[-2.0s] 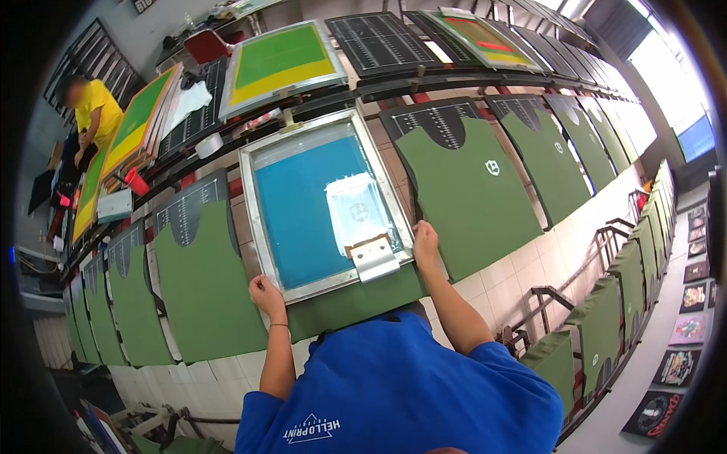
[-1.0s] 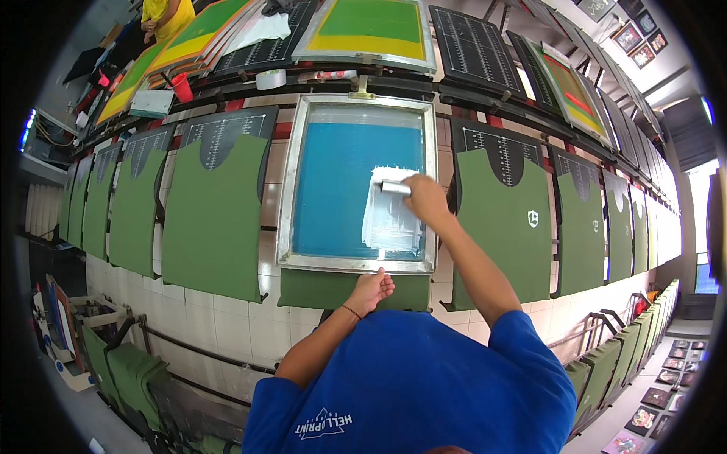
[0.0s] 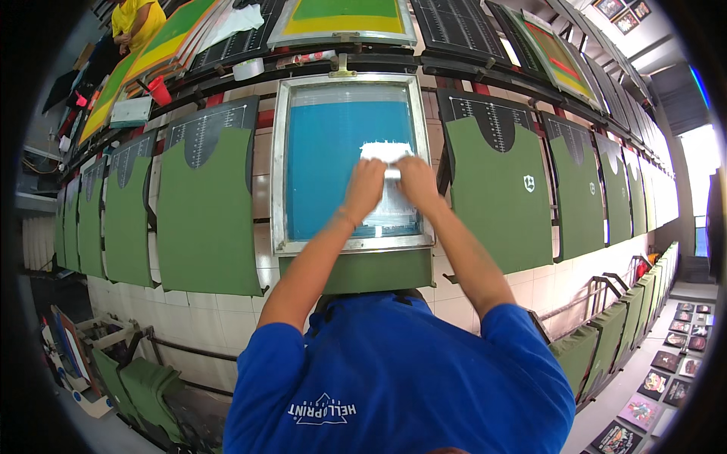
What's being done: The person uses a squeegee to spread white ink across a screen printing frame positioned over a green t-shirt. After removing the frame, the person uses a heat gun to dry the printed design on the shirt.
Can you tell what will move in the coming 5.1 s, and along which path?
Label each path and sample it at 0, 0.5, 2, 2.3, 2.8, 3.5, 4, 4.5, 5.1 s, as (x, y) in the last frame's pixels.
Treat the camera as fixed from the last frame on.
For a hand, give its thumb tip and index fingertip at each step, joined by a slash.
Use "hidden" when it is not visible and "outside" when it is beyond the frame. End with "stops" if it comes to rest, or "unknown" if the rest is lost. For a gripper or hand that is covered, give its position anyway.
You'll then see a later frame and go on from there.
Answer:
aluminium printing frame with blue mesh: (350, 161) (350, 161) (350, 161) (350, 161) (346, 156) (340, 163) (203, 185) (183, 181) (185, 177)
small metal-handled squeegee: (390, 171) (388, 233) (397, 206) (394, 231) (261, 245) stops
left hand: (378, 177)/(384, 172) (380, 247)/(388, 233) (386, 217)/(395, 205) (393, 258)/(392, 239) (275, 224)/(267, 218) (278, 220)/(282, 219) (162, 241)/(171, 241) (148, 226)/(159, 230) (147, 228)/(159, 227)
right hand: (405, 179)/(395, 167) (404, 242)/(395, 229) (411, 216)/(401, 201) (407, 254)/(398, 232) (443, 209)/(435, 205) (452, 224)/(437, 230) (303, 233)/(299, 231) (272, 218)/(268, 225) (287, 222)/(278, 223)

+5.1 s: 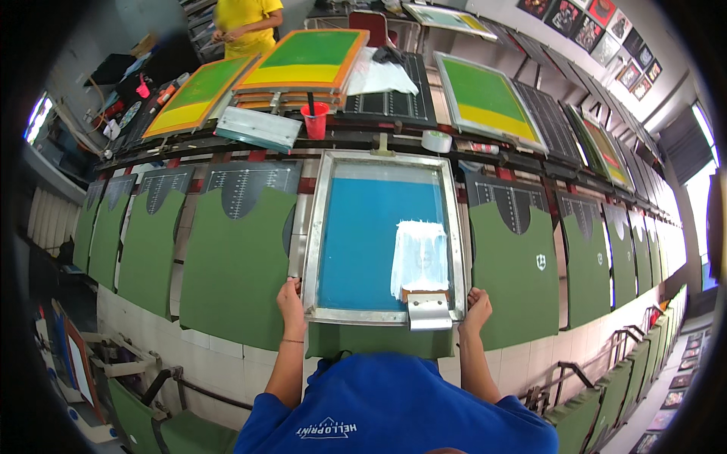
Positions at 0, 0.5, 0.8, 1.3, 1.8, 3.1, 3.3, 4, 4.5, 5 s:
small metal-handled squeegee: (428, 310) (428, 310) (428, 310) (428, 310) (416, 291) (418, 268) (422, 238) (420, 236) (414, 303) (423, 250)
left hand: (288, 279)/(301, 280) (291, 282)/(304, 286) (292, 278)/(302, 285) (361, 312)/(366, 314) (403, 315)/(410, 324) (411, 272)/(420, 265) (414, 248)/(422, 240) (412, 245)/(421, 236) (407, 314)/(416, 300) (416, 259)/(424, 251)
right hand: (483, 289)/(471, 290) (472, 291)/(463, 300) (471, 289)/(463, 298) (456, 285)/(458, 285) (430, 306)/(427, 293) (432, 274)/(424, 262) (433, 245)/(427, 239) (432, 240)/(426, 236) (426, 310)/(420, 299) (435, 255)/(427, 248)

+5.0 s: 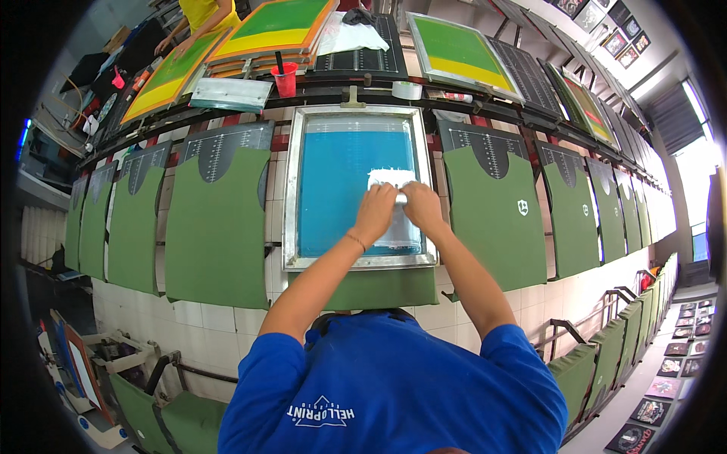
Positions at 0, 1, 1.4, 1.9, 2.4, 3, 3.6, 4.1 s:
small metal-handled squeegee: (399, 196) (225, 259) stops
wide metal squeegee with green blade: (231, 94) (231, 94) (231, 94) (234, 100) (201, 80) (355, 59) (354, 73) (348, 72)
left hand: (390, 204)/(398, 195) (279, 275)/(274, 268) (225, 274)/(226, 276) (242, 288)/(239, 289) (237, 284)/(235, 285) (231, 283)/(231, 287) (236, 292)/(231, 299) (237, 292)/(233, 297)
right hand: (411, 200)/(402, 193) (365, 226)/(364, 214) (253, 126)/(258, 120) (243, 86)/(260, 85) (218, 61)/(233, 71) (370, 53)/(375, 72) (364, 63)/(372, 76) (358, 67)/(373, 75)

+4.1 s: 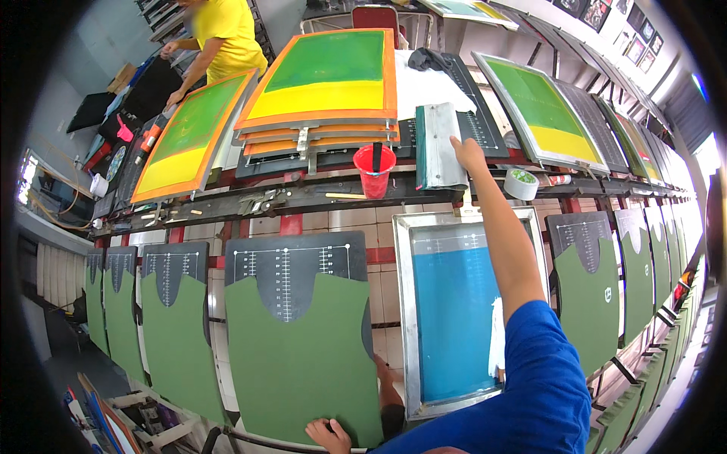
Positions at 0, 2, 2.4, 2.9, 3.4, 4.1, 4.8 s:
aluminium printing frame with blue mesh: (468, 306) (369, 350) (306, 326) (297, 318) stops
left hand: (335, 421)/(328, 423) (284, 396)/(292, 392) (234, 365)/(245, 368) (224, 358)/(234, 357) (220, 364)/(233, 354) (217, 372)/(224, 369) (230, 401)/(241, 406)
right hand: (451, 139)/(465, 147) (469, 394)/(462, 405) (405, 368)/(401, 374) (395, 358)/(391, 356) (391, 359)/(386, 361) (409, 376)/(399, 365) (414, 382)/(398, 382)

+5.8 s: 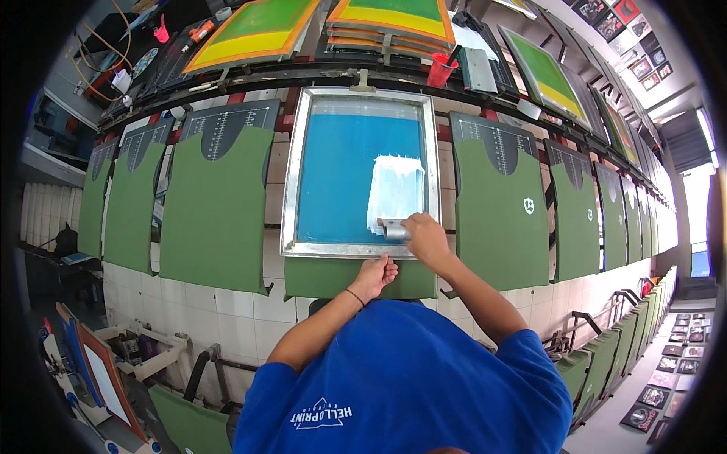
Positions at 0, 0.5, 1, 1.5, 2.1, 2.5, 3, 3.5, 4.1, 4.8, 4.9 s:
small metal-handled squeegee: (396, 229) (399, 164) (399, 235) (406, 182) (405, 167) (401, 241) (406, 172) (395, 247) (209, 235) stops
left hand: (385, 253)/(392, 261) (385, 254)/(392, 265) (386, 257)/(380, 246) (393, 189)/(402, 179) (394, 177)/(402, 169) (390, 255)/(401, 240) (392, 177)/(402, 168) (396, 265)/(401, 246) (284, 247)/(280, 241) (292, 216)/(287, 218) (292, 213)/(287, 215)
right hand: (409, 239)/(405, 226) (410, 172)/(407, 164) (410, 248)/(404, 234) (413, 187)/(407, 182) (411, 174)/(407, 168) (408, 257)/(405, 242) (412, 173)/(408, 170) (411, 260)/(404, 240) (451, 224)/(443, 217) (447, 223)/(440, 220) (454, 228)/(449, 223)

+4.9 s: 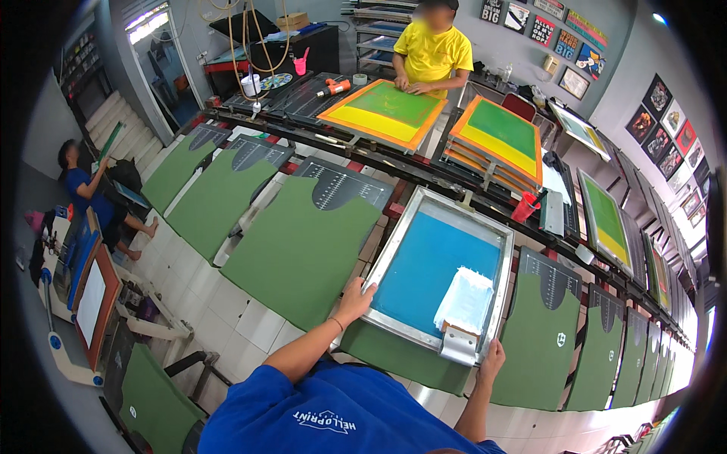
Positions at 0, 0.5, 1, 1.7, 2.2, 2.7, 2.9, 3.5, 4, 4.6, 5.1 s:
aluminium printing frame with blue mesh: (438, 272) (345, 235) (315, 215) (312, 215) (316, 219) (315, 218) (315, 218) (315, 218) (315, 220) (317, 221) (305, 215)
small metal-handled squeegee: (460, 344) (460, 344) (460, 344) (460, 344) (460, 344) (460, 344) (460, 344) (460, 344) (326, 280) (351, 231) (316, 283)
left hand: (374, 285)/(366, 285) (271, 256)/(270, 256) (250, 226)/(250, 228) (241, 225)/(248, 234) (245, 232)/(251, 241) (238, 229)/(239, 231) (235, 250)/(238, 251) (291, 294)/(291, 302) (301, 288)/(303, 296) (302, 288)/(303, 299) (292, 280)/(297, 269)
right hand: (495, 341)/(491, 337) (402, 316)/(405, 308) (364, 284)/(368, 280) (374, 297)/(367, 294) (371, 302)/(361, 303) (366, 297)/(360, 298) (360, 294)/(355, 295) (351, 283)/(357, 285) (318, 289)/(319, 275) (347, 234)/(347, 227) (314, 287)/(312, 271)

